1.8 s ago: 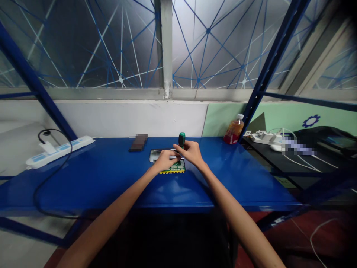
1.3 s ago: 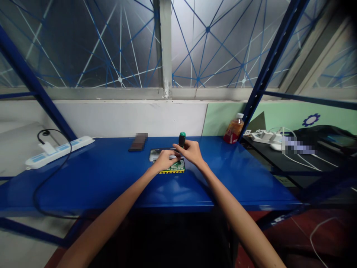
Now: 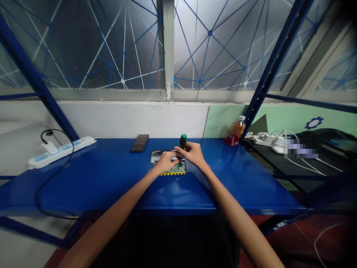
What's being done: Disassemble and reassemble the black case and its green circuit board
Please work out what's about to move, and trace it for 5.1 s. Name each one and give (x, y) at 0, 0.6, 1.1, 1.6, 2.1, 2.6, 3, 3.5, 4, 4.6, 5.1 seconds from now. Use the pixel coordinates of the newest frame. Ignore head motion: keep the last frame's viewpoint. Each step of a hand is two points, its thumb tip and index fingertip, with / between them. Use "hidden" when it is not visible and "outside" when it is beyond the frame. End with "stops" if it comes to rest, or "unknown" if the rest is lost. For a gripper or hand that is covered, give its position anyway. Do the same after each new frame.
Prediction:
green and black screwdriver: (183, 144) (182, 144) (183, 143) (189, 139) (212, 132) (189, 136) (162, 142) stops
left hand: (181, 160)/(183, 159) (181, 160)/(184, 160) (180, 159)/(184, 158) (180, 159)/(184, 158) (192, 159)/(195, 156) (172, 151)/(175, 149) (161, 158)/(163, 157) stops
right hand: (176, 147)/(184, 153) (176, 147)/(184, 153) (178, 146)/(187, 152) (182, 141)/(189, 149) (207, 129)/(206, 138) (183, 136)/(186, 145) (155, 144)/(163, 152) (157, 146)/(165, 153) (157, 147)/(164, 153) stops

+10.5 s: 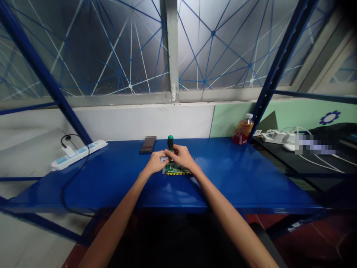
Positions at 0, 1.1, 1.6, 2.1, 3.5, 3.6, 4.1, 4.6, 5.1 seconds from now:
green and black screwdriver: (171, 146) (172, 146) (172, 147) (171, 146) (172, 147) (173, 147) (180, 143) (209, 139) (212, 148)
left hand: (171, 159)/(172, 158) (172, 159)/(173, 157) (172, 159)/(173, 158) (171, 159)/(174, 158) (171, 159)/(174, 159) (172, 160)/(174, 158) (171, 160)/(172, 157) (187, 156)/(188, 157) (200, 159)/(202, 159)
right hand: (166, 151)/(172, 156) (166, 152)/(170, 152) (166, 150)/(173, 154) (167, 149)/(174, 153) (167, 149)/(169, 150) (167, 148)/(170, 150) (175, 141)/(178, 148) (204, 137)/(209, 146) (206, 147)/(212, 152)

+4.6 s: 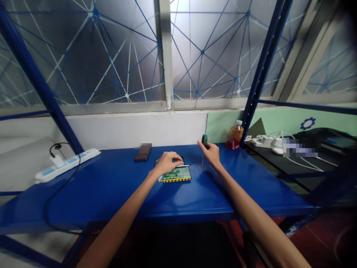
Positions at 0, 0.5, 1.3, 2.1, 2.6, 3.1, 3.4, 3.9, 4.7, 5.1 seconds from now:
green and black screwdriver: (204, 144) (207, 154) (200, 159) (206, 164) hidden hidden hidden hidden hidden hidden
green circuit board with yellow ports: (177, 174) (177, 174) (179, 174) (179, 169) (178, 162) (178, 162) (178, 161) (178, 156) stops
left hand: (183, 162)/(184, 163) (196, 164)/(198, 164) (178, 184)/(178, 169) (178, 177)/(177, 163) (178, 168)/(176, 156) (177, 170)/(175, 157) (177, 169)/(175, 155) (172, 163)/(169, 151) stops
right hand: (199, 142)/(204, 151) (201, 153)/(208, 157) (196, 160)/(205, 161) (199, 152)/(209, 155) (184, 166)/(187, 151) (184, 169)/(185, 155) (184, 167)/(185, 155) (186, 162)/(188, 149) stops

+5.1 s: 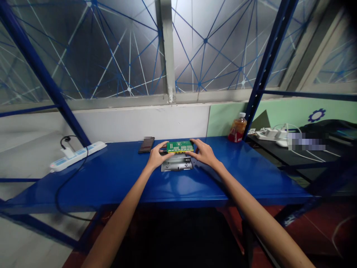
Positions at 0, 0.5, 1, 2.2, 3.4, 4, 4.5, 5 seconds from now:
green circuit board with yellow ports: (180, 147) (177, 147) (178, 148) (178, 152) stops
left hand: (173, 154)/(170, 142) (171, 147)/(170, 151) (170, 147)/(167, 156) (170, 147)/(162, 158) (170, 145)/(169, 161) stops
right hand: (187, 152)/(189, 140) (189, 146)/(187, 146) (190, 144)/(189, 146) (189, 144)/(190, 152) (189, 145)/(198, 156) stops

